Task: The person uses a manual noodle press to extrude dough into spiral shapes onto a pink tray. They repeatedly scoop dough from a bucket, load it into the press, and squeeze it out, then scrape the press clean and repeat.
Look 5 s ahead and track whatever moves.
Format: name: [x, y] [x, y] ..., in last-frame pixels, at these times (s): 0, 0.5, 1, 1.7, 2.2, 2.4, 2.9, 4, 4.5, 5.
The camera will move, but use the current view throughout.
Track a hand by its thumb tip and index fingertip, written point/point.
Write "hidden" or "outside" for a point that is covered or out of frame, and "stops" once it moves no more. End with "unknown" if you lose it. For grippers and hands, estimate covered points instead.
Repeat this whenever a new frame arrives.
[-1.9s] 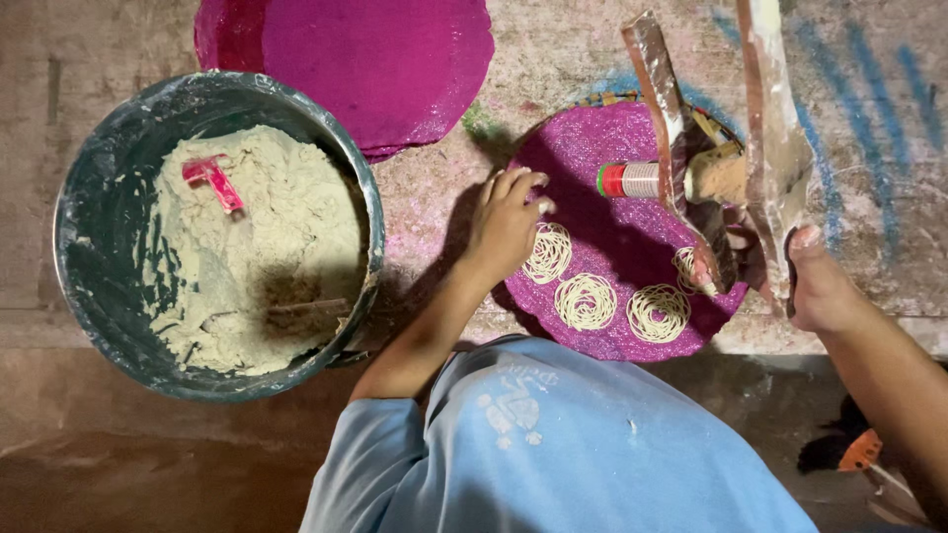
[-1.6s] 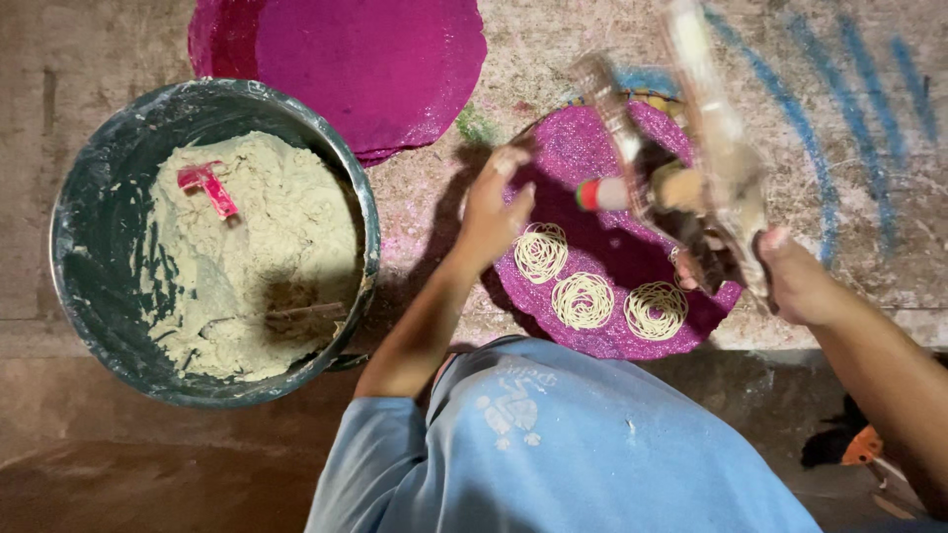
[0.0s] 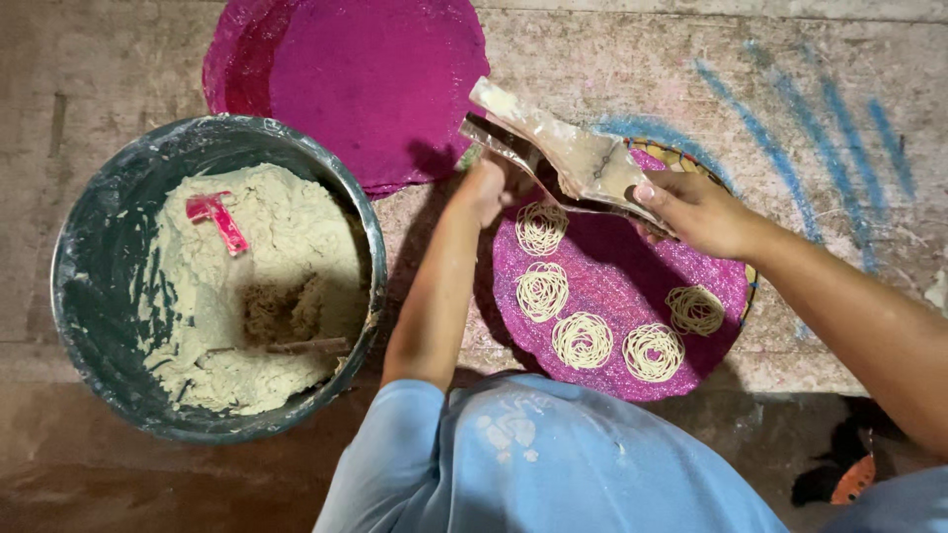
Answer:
wooden noodle press: [575, 160] [620, 199] [639, 253] [659, 239] [654, 220] [688, 214] [717, 225] [723, 202] [735, 166] [505, 491]
left hand: [503, 125]/[534, 142] [534, 202]/[534, 192] [530, 156]/[553, 183] [552, 147]/[577, 175] [594, 199]/[612, 225] [582, 264]/[584, 235] [615, 123]/[641, 161] [655, 153]/[689, 182] [632, 264]/[654, 208] [506, 466]/[545, 432]
right hand: [636, 190]/[627, 203] [695, 231]/[672, 252] [693, 282]/[692, 323] [719, 274]/[718, 279] [709, 263]/[700, 263] [741, 264]/[723, 261] [777, 260]/[763, 263] [785, 232]/[776, 246] [792, 209]/[783, 223] [642, 529]/[615, 385]

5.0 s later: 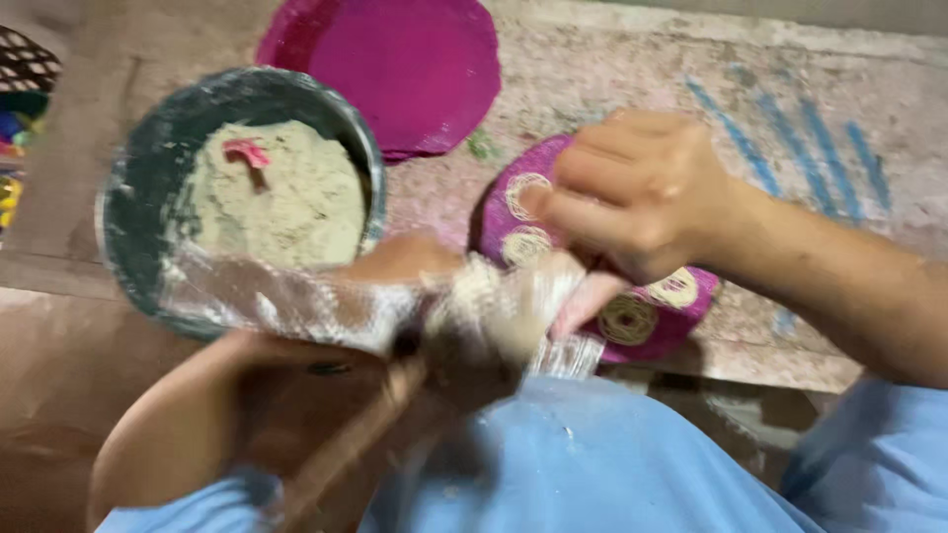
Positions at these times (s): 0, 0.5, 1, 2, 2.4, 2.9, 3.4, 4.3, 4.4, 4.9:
wooden noodle press: [452, 326] [183, 275] [118, 231] [104, 252] [102, 247] [74, 244] [136, 231] [147, 173] [140, 169] [131, 185]
flat dough spatula: [297, 272] [298, 270] [298, 269] hidden hidden hidden [213, 188] [225, 186] [201, 177] [243, 173]
left hand: [460, 329]/[499, 313] [82, 296]/[134, 270] [163, 259]/[144, 241] [144, 252]/[90, 240] [140, 251]/[99, 239] [121, 251]/[66, 238] [172, 240]/[125, 195] [200, 221]/[189, 203] [186, 209]/[157, 183] [185, 210]/[117, 171]
right hand: [554, 332]/[540, 204] [366, 242]/[368, 211] [300, 268]/[317, 245] [278, 283]/[279, 275] [265, 270]/[267, 263] [258, 251]/[270, 248] [211, 192]/[243, 200] [299, 201]/[257, 177] [268, 185]/[233, 161] [283, 186]/[274, 185]

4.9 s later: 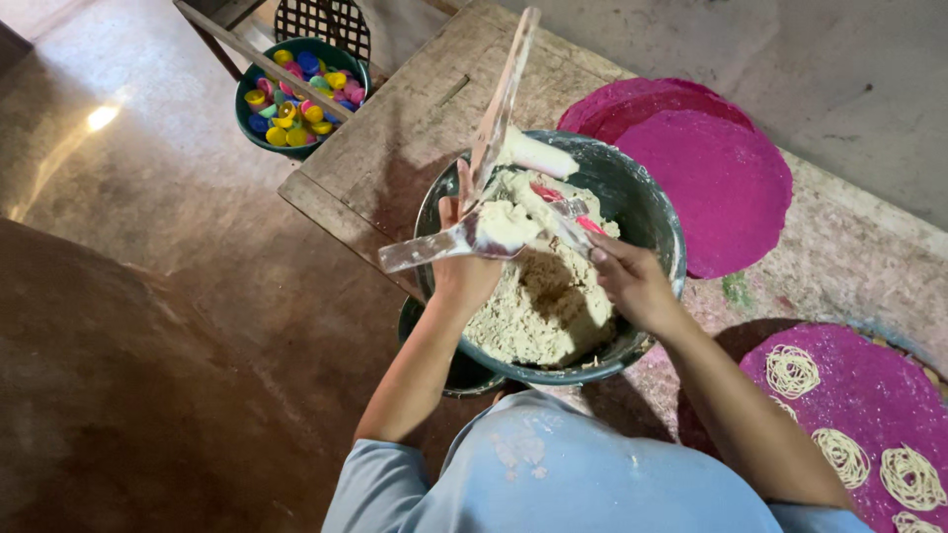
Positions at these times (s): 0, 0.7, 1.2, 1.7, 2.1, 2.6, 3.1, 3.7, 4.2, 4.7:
wooden noodle press: [492, 200] [519, 261] [513, 247] [472, 189] [459, 176] [784, 365] outside outside outside [926, 514]
pink mesh mat with noodle spirals: [856, 429] [856, 429] [856, 429] [856, 429] [856, 429] [856, 429] [856, 429] [849, 461] [861, 455] [912, 462]
woven bamboo tray: [859, 422] [859, 422] [859, 422] [859, 422] [859, 422] [859, 422] [859, 422] [811, 442] [826, 434] [885, 447]
flat dough spatula: [563, 225] hidden hidden [518, 264] [528, 276] [550, 345] stops
left hand: [510, 235]/[496, 187] [531, 284]/[532, 240] [515, 278]/[519, 226] [483, 222]/[458, 175] [475, 223]/[432, 167] [673, 410]/[701, 379] outside/[886, 530] [871, 336]/[847, 322] [736, 394]/[741, 362] [859, 347]/[923, 360]
right hand: [601, 257]/[583, 248] [574, 302]/[556, 281] [587, 289]/[567, 270] [566, 293]/[555, 262] [577, 315]/[561, 286] outside/[889, 260] outside outside outside outside

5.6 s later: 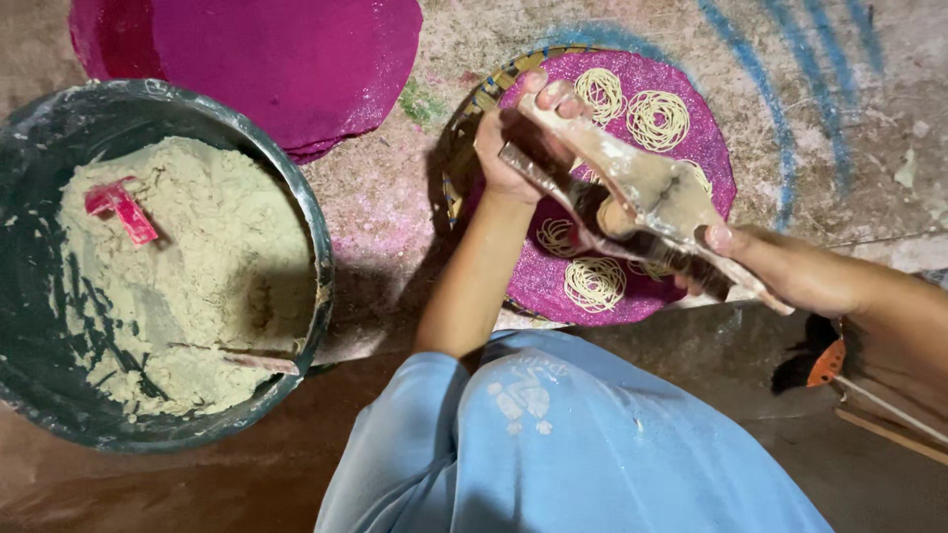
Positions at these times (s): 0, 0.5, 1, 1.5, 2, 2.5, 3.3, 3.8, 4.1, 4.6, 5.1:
wooden noodle press: [637, 200] [640, 182] [622, 153] [595, 213] [550, 226] [558, 224] [559, 164] [554, 148] [541, 147] [554, 124] [579, 107]
left hand: [486, 108]/[528, 93] [495, 81]/[535, 73] [535, 155]/[556, 155] [411, 152]/[484, 97] [383, 156]/[422, 161] [387, 159]/[419, 160] [475, 259]/[466, 204] [380, 87]/[414, 97] [379, 92]/[412, 105] [397, 69]/[424, 83] [393, 20]/[442, 27]
right hand: [708, 232]/[678, 278] [703, 215]/[706, 257] [699, 200]/[662, 210] [691, 238]/[642, 274] [626, 240]/[618, 284] [625, 233]/[633, 267] [646, 199]/[621, 209] [619, 155]/[636, 177] [600, 154]/[621, 193] [614, 133]/[631, 166] [660, 103]/[658, 146]

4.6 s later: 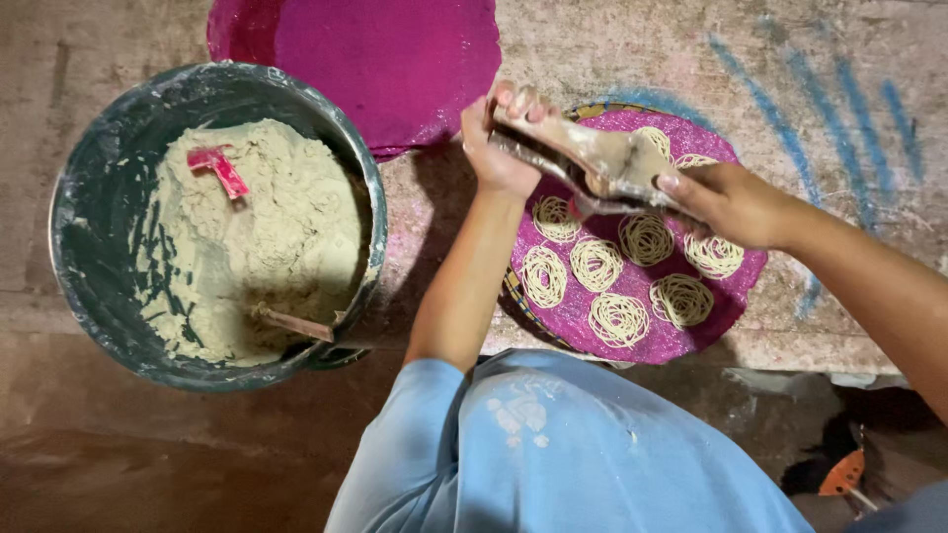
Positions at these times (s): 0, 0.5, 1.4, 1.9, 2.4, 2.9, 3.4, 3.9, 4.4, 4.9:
wooden noodle press: [607, 163] [633, 151] [769, 194] [848, 262] [884, 250] [846, 269] [877, 286] [616, 199] [584, 184] [590, 174]
small dough scrap: hidden hidden hidden [544, 194] [537, 212] [537, 202] [226, 218] hidden hidden hidden
left hand: [481, 92]/[501, 107] [491, 50]/[530, 62] [565, 221]/[568, 198] [539, 199]/[548, 194] [502, 204]/[515, 183] [537, 217]/[543, 197] [242, 235]/[201, 206] [462, 75]/[543, 71] [466, 95]/[493, 124] [472, 98]/[497, 122]
right hand: [660, 180]/[670, 216] [706, 160]/[698, 202] [818, 266]/[715, 249] [873, 328]/[762, 310] [817, 297]/[772, 327] [777, 316]/[748, 356] [767, 336]/[749, 377] [685, 215]/[656, 267] [642, 200]/[643, 235] [650, 192]/[653, 197]

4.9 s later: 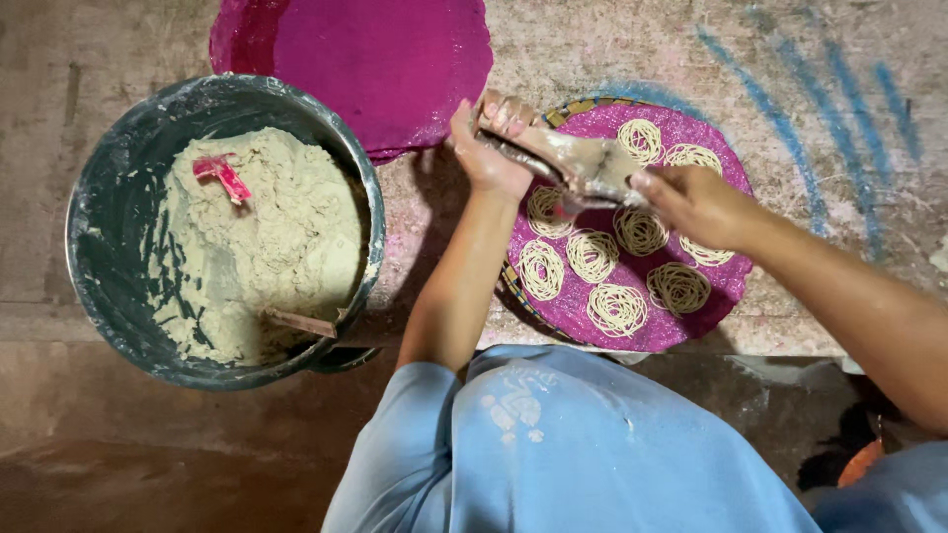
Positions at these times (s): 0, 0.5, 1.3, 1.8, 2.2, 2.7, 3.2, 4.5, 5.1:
wooden noodle press: [581, 166] [589, 142] [367, 102] [374, 114] [374, 114] [359, 104] [678, 10] [911, 239] [277, 463]
plain pink mesh mat: [382, 62] [382, 62] [382, 62] [382, 62] [382, 62] [382, 62] [374, 49] [673, 241] [550, 332]
left hand: [462, 97]/[487, 119] [517, 125]/[539, 147] [459, 296]/[464, 274] [513, 237]/[495, 222] [526, 240]/[498, 234] [457, 217]/[448, 205] [440, 102]/[435, 72] [690, 355]/[699, 269] [321, 435]/[352, 353]
right hand: [640, 181]/[646, 186] [644, 166]/[644, 170] [393, 124]/[399, 107] [569, 138]/[544, 126] [568, 143]/[553, 131] [398, 155]/[414, 105] [681, 133]/[697, 97] [846, 310]/[838, 307] [374, 424]/[384, 385]

